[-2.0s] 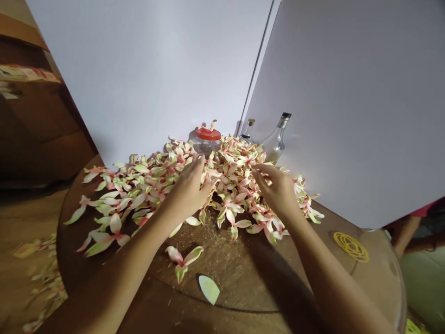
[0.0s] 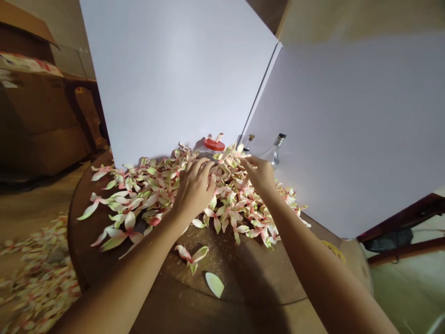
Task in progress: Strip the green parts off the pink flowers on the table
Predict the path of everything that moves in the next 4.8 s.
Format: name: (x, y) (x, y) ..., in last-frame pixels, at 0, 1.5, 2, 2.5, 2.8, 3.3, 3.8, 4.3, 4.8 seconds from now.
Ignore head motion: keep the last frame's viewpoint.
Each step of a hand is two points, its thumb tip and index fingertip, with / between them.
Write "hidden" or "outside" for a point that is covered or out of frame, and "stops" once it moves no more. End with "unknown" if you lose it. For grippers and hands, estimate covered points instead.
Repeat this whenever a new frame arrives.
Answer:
stacked pink and green flower: hidden (214, 163) (221, 170) (240, 214) (244, 216) (248, 216) (250, 217) (250, 218) (246, 214)
small pink and green flower: (191, 258) (197, 217) hidden hidden hidden hidden hidden hidden hidden
left hand: (211, 176)/(216, 164) (214, 170)/(214, 162) (219, 177)/(221, 165) (243, 210)/(246, 204) (247, 212)/(247, 207) (252, 214)/(250, 207) (255, 215)/(249, 209) (257, 215)/(251, 210) (247, 210)/(245, 201)
right hand: (242, 158)/(240, 164) (204, 220)/(196, 218) (235, 205)/(231, 206) (244, 212)/(248, 212) (247, 210)/(251, 212) (249, 210)/(252, 213) (249, 210)/(252, 212) (251, 210)/(252, 212) (252, 211)/(247, 213)

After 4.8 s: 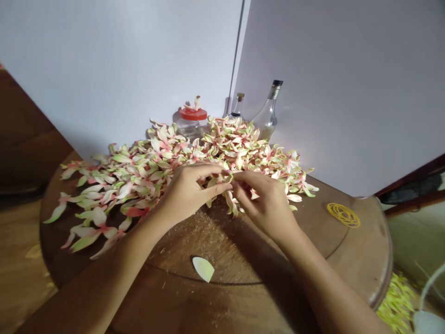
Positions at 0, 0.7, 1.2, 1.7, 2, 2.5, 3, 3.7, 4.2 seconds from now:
stacked pink and green flower: (229, 190) (172, 159) (185, 159) (210, 174) (218, 180) (226, 190) stops
left hand: (230, 185)/(229, 175) (177, 152)/(174, 164) (189, 150)/(186, 168) (207, 167)/(212, 171) (214, 176)/(224, 171) (231, 185)/(230, 175) (230, 184)/(229, 175) (228, 182)/(224, 171) (230, 183)/(225, 173)
right hand: (235, 185)/(231, 188) (327, 212)/(326, 222) unknown

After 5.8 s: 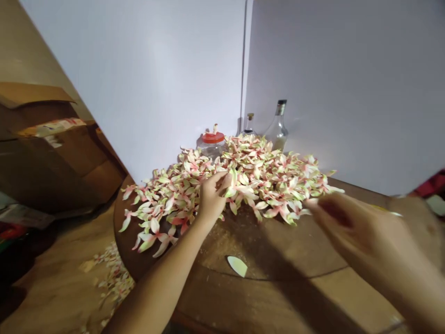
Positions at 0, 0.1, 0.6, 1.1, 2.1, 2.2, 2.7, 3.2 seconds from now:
stacked pink and green flower: (233, 186) (235, 187) (249, 197) (250, 197) (223, 180) (225, 179) (251, 200) (253, 200)
left hand: (231, 176)/(233, 177) (234, 179)/(236, 178) (253, 195)/(252, 186) (255, 195)/(249, 185) (225, 169)/(223, 172) (226, 170)/(225, 172) (256, 196)/(254, 189) (261, 196)/(254, 188)

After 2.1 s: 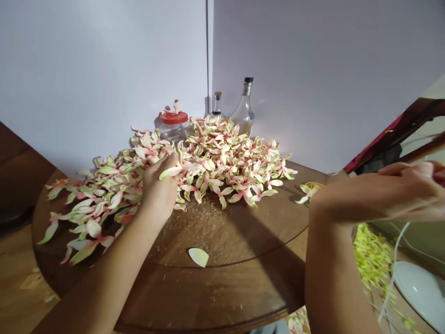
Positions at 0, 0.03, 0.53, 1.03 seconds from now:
stacked pink and green flower: (179, 167) (182, 166) (211, 188) (213, 187)
left hand: (181, 153)/(180, 158) (182, 154)/(182, 157) (217, 183)/(215, 175) (221, 183)/(215, 174)
right hand: (419, 162)/outside (419, 162)/outside (213, 182)/(219, 191) (216, 180)/(218, 185)

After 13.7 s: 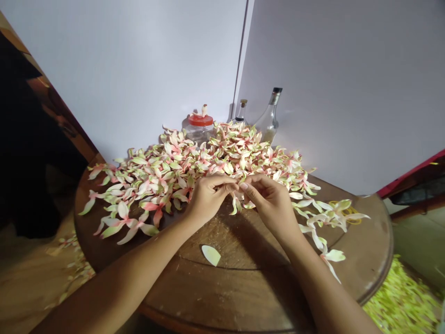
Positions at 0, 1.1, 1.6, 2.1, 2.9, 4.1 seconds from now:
stacked pink and green flower: (236, 195) (226, 181) (239, 188) hidden hidden hidden
left hand: (239, 184)/(241, 185) (229, 170)/(229, 182) (238, 178)/(242, 183) (259, 231)/(280, 237) (221, 186)/(230, 185) (224, 172)/(233, 161)

